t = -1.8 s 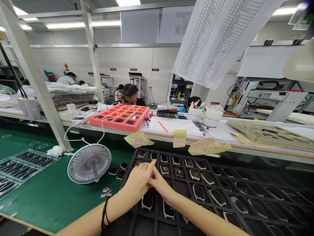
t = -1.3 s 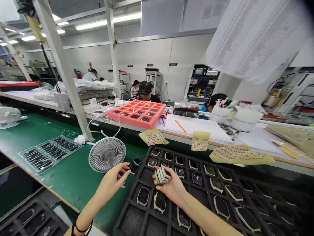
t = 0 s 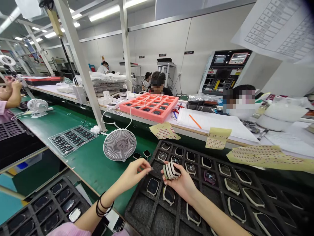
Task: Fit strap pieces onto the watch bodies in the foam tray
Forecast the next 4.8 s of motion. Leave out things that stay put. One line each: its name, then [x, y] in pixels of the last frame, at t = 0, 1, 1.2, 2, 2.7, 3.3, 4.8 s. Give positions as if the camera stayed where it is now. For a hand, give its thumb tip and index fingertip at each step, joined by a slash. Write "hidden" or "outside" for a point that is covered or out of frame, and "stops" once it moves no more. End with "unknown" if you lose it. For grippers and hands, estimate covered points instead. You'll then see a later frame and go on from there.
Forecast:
stack of silver watch bodies: [171, 171] [175, 171] [177, 168] [170, 174] stops
left hand: [150, 168]/[149, 170] [169, 167]/[167, 165] [171, 166]/[170, 175] [133, 174]/[133, 175] [132, 170]/[131, 172] [132, 171]/[133, 171] [163, 175]/[164, 175]
right hand: [172, 163]/[165, 163] [178, 164]/[170, 151] [180, 162]/[171, 150] [171, 166]/[165, 158] [171, 167]/[165, 158] [172, 167]/[164, 159] [170, 166]/[161, 159]

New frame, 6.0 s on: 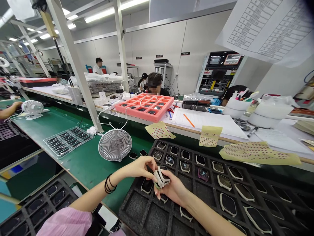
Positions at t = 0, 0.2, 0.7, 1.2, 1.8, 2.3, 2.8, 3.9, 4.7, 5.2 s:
stack of silver watch bodies: [161, 178] [160, 181] [161, 178] [162, 175] [166, 171] [166, 172] [166, 172] [169, 170] [170, 169] [166, 170]
left hand: [158, 182]/[154, 171] [158, 184]/[155, 173] [129, 174]/[130, 172] [132, 164]/[135, 165] [161, 168]/[158, 169] [163, 168]/[158, 169] [163, 171]/[157, 163] [175, 203]/[170, 165] [170, 195]/[164, 164] [134, 171]/[136, 172]
right hand: [160, 170]/[154, 178] [158, 172]/[153, 180] [161, 168]/[154, 163] [163, 167]/[159, 158] [167, 165]/[165, 155] [164, 166]/[166, 155] [164, 166]/[165, 155] [171, 163]/[169, 156] [170, 162]/[169, 155] [168, 163]/[165, 157]

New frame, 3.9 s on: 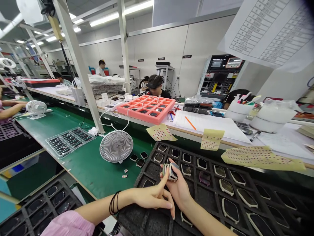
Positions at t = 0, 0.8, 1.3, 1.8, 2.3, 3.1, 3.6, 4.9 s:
stack of silver watch bodies: [170, 172] [171, 172] [168, 173] [167, 175] [167, 174] [169, 173] [173, 171] [194, 178]
left hand: [176, 207]/[171, 168] [172, 198]/[166, 166] [135, 173]/[137, 174] [123, 177]/[124, 174] [130, 170]/[127, 172] [167, 169]/[166, 167] [173, 186]/[169, 163] [195, 185]/[204, 172]
right hand: [173, 166]/[170, 159] [172, 165]/[170, 157] [169, 166]/[167, 159] [168, 167]/[166, 160] [168, 166]/[165, 159] [168, 166]/[167, 160] [172, 165]/[171, 158] [194, 178]/[190, 169]

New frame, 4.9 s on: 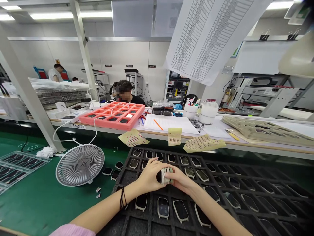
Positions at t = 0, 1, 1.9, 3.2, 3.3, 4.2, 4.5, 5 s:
stack of silver watch bodies: [165, 176] [171, 169] [170, 170] [170, 170] [170, 170] [167, 173] [167, 177] [161, 177]
silver watch body: hidden [155, 167] [153, 168] [153, 167] [153, 167] [133, 175] [130, 178] [130, 178]
left hand: [167, 182]/[172, 167] [156, 159]/[159, 159] [154, 163]/[156, 160] [153, 163]/[155, 160] [154, 163]/[155, 161] [133, 179]/[139, 173] [157, 185]/[162, 164] [162, 189]/[164, 174]
right hand: [164, 175]/[161, 168] [167, 167]/[165, 162] [166, 168]/[164, 163] [166, 169]/[164, 163] [166, 168]/[165, 163] [163, 174]/[161, 166] [163, 178]/[159, 169] [174, 166]/[167, 165]

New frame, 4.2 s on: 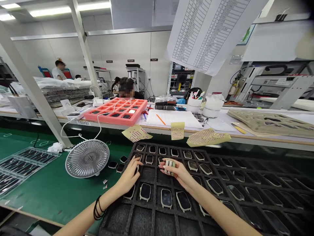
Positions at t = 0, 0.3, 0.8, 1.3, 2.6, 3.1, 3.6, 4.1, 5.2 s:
stack of silver watch bodies: [169, 167] [169, 170] [163, 170] hidden hidden hidden hidden hidden hidden
stacked pair of silver watch bodies: hidden hidden hidden hidden [216, 182] [207, 182] [160, 188] [160, 188] [152, 186]
left hand: [136, 172]/[142, 167] [160, 177]/[164, 158] [165, 182]/[166, 167] [152, 178]/[157, 164] [147, 181]/[154, 169] [122, 165]/[127, 163] [102, 187]/[104, 187] [104, 183]/[104, 189] [142, 204]/[148, 199]
right hand: [165, 167]/[163, 160] [165, 171]/[161, 162] [176, 159]/[170, 159] [179, 177]/[173, 168] [225, 192]/[210, 182] [211, 190]/[199, 178] [167, 196]/[154, 187] [156, 189]/[155, 185] [150, 176]/[145, 179]

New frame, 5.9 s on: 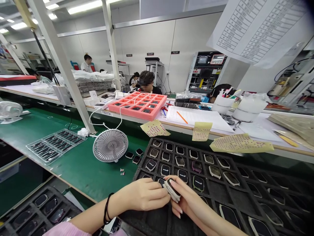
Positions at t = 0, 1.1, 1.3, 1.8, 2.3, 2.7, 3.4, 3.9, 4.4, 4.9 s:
stacked pair of silver watch bodies: [172, 190] [163, 207] [168, 196] [169, 194] [166, 191] [167, 198] [168, 198] [167, 198] [172, 196] [189, 164]
left hand: [165, 200]/[169, 197] [159, 207]/[160, 185] [133, 169]/[134, 170] [121, 175]/[125, 174] [149, 184]/[155, 185] [160, 199]/[166, 200] [164, 205]/[168, 203] [166, 200]/[164, 189] [170, 199]/[163, 188] [186, 173]/[189, 154]
right hand: [171, 179]/[164, 180] [161, 197]/[154, 197] [165, 188]/[158, 188] [167, 183]/[161, 185] [164, 179]/[160, 182] [162, 183]/[158, 191] [163, 185]/[160, 190] [164, 182]/[160, 189] [168, 184]/[166, 188] [186, 161]/[187, 150]

